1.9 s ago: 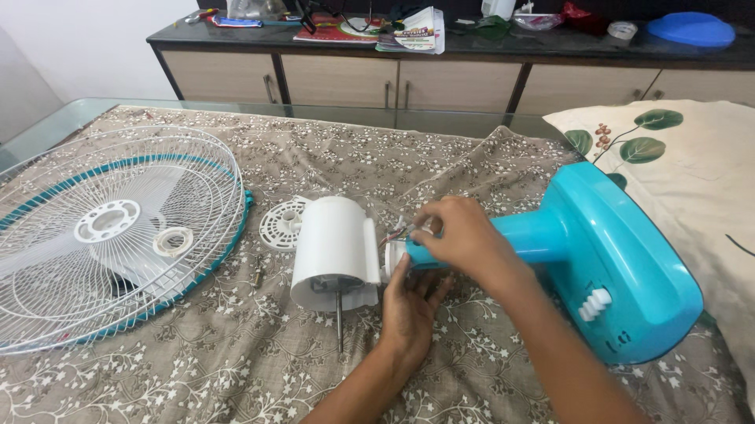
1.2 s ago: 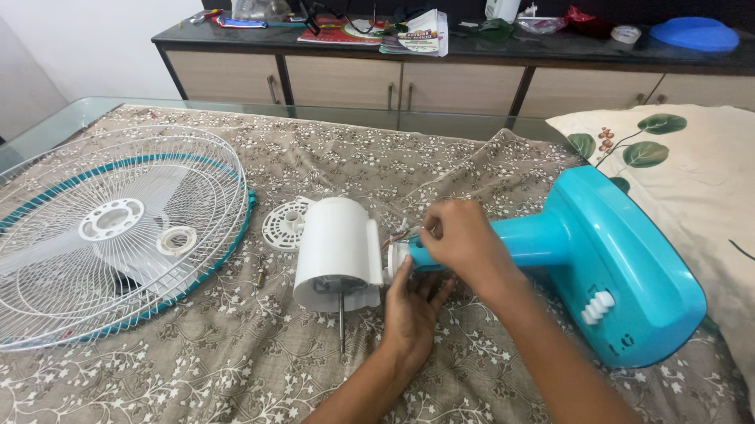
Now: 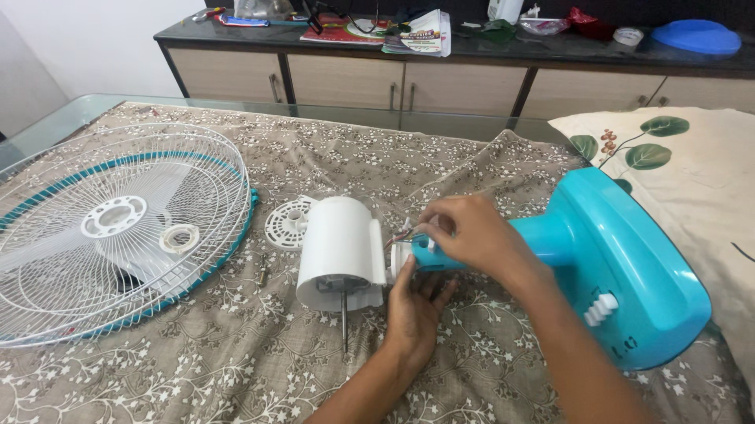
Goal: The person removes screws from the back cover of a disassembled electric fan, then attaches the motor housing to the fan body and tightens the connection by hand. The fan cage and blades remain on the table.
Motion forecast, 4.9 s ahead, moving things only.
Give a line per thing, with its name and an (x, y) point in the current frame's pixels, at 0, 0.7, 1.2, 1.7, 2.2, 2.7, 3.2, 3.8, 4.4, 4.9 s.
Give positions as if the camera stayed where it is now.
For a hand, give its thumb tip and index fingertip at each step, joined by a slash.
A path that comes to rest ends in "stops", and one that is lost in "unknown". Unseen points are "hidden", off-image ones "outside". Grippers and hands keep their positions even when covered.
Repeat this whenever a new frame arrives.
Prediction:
left hand: (410, 258)/(429, 254) (410, 260)/(428, 255) (411, 258)/(430, 254) (410, 259)/(427, 253) (410, 258)/(431, 256) (410, 258)/(429, 255) (410, 258)/(430, 255) (410, 260)/(429, 256) (474, 288)/(469, 304) (260, 263)/(250, 271)
right hand: (428, 234)/(423, 223) (415, 243)/(416, 227) (425, 239)/(426, 219) (438, 249)/(424, 229) (427, 241)/(424, 225) (434, 247)/(423, 234) (422, 239)/(420, 218) (427, 244)/(426, 228) (416, 228)/(427, 210) (440, 324)/(437, 274)

